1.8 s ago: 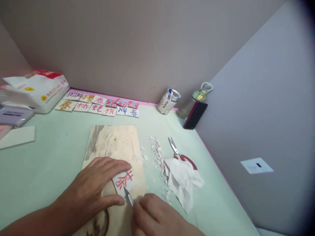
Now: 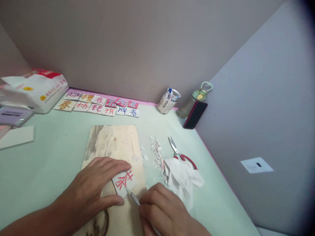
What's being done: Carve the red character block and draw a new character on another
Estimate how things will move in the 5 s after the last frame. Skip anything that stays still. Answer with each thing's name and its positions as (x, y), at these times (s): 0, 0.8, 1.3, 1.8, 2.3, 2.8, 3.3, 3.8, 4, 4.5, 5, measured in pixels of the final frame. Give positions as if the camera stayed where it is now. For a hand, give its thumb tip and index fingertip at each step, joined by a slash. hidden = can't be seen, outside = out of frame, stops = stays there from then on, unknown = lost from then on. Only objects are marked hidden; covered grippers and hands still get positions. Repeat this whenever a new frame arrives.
silver craft knife: (138, 203) (143, 209) (135, 207) (149, 207) (151, 207) (145, 209) (146, 216) (147, 212) (152, 210) (138, 208) (135, 209)
left hand: (125, 198)/(130, 168) (124, 198)/(130, 168) (124, 197)/(129, 167) (123, 197)/(129, 168) (124, 198)/(129, 168) (124, 198)/(128, 168) (124, 198)/(129, 168) (124, 198)/(128, 168) (119, 199)/(128, 168) (124, 191)/(126, 170) (120, 194)/(125, 169)
right hand: (143, 211)/(139, 220) (143, 208)/(137, 217) (140, 221)/(139, 225) (147, 206)/(142, 214) (146, 206)/(143, 213) (143, 211)/(139, 220) (143, 212)/(140, 221) (145, 210)/(140, 220) (147, 208)/(142, 217) (147, 211)/(138, 225) (143, 214)/(136, 228)

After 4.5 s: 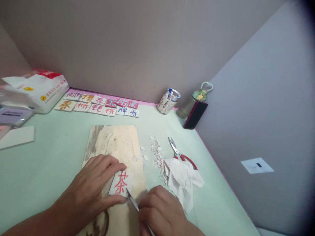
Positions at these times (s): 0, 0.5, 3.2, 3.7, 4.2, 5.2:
silver craft knife: (138, 208) (135, 209) (130, 205) (132, 208) (133, 211) (131, 213)
right hand: (147, 212)/(138, 226) (143, 214)/(136, 228) (122, 219)/(121, 231) unknown

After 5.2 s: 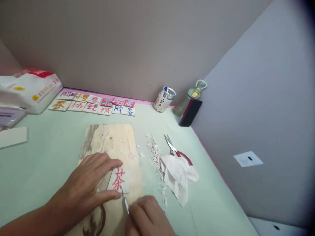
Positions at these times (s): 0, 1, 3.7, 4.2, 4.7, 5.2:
white carving block with red 茶 character: (118, 180) (124, 185) (111, 214) (110, 216) (80, 197) (41, 195)
silver craft knife: (127, 208) (164, 183) hidden hidden hidden (148, 139)
left hand: (119, 189)/(120, 165) (120, 194)/(128, 174) (100, 214)/(104, 184) (101, 217)/(105, 187) (56, 217)/(76, 175) outside/(31, 174)
right hand: (133, 211)/(125, 229) (146, 189)/(146, 172) unknown

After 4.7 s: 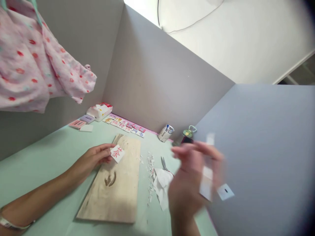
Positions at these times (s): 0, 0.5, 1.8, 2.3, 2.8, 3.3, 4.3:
white carving block with red 茶 character: (117, 153) (111, 143) (127, 167) (127, 173) (126, 174) (123, 179) (120, 181)
silver craft knife: (208, 167) (150, 148) (146, 166) (144, 174) (142, 175) (141, 175) (123, 206)
left hand: (114, 151)/(116, 146) (105, 141)/(106, 138) (121, 169)/(128, 156) (123, 177)/(129, 162) (120, 179)/(129, 165) (113, 184)/(127, 171) (116, 186)/(125, 174)
right hand: (160, 153)/(158, 142) (137, 151)/(140, 144) (135, 161)/(134, 158) (130, 176)/(132, 168) (129, 177)/(130, 169) (132, 175)/(133, 163) (127, 220)/(122, 229)

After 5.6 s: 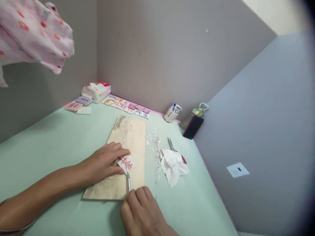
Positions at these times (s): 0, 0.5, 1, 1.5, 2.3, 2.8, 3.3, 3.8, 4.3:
silver craft knife: (129, 186) (130, 186) (130, 184) (131, 184) (133, 187) (146, 195) (150, 188) (150, 187) (145, 196)
right hand: (132, 202)/(126, 215) (130, 203)/(124, 214) (131, 201)/(124, 213) (135, 199)/(129, 212) (138, 201)/(131, 213) (143, 192)/(142, 199) (147, 186)/(147, 191) (147, 185)/(148, 191) (146, 194)/(144, 202)

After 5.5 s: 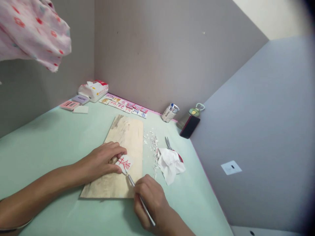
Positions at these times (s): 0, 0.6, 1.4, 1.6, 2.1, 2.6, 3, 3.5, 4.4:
silver craft knife: (140, 198) (139, 198) (130, 188) (131, 186) (157, 173) (142, 155) (146, 152) stops
left hand: (120, 167)/(124, 159) (120, 166)/(124, 158) (121, 166)/(124, 158) (120, 166)/(124, 158) (119, 170)/(130, 150) (116, 163)/(129, 142) (122, 156)/(128, 145) (122, 155)/(128, 149) (126, 155)/(124, 160)
right hand: (139, 196)/(134, 202) (138, 195)/(136, 204) (133, 197)/(130, 209) (135, 195)/(130, 204) (150, 172)/(144, 167) (134, 164)/(131, 149) (135, 164)/(132, 155) (134, 163)/(133, 157) (134, 163)/(132, 158)

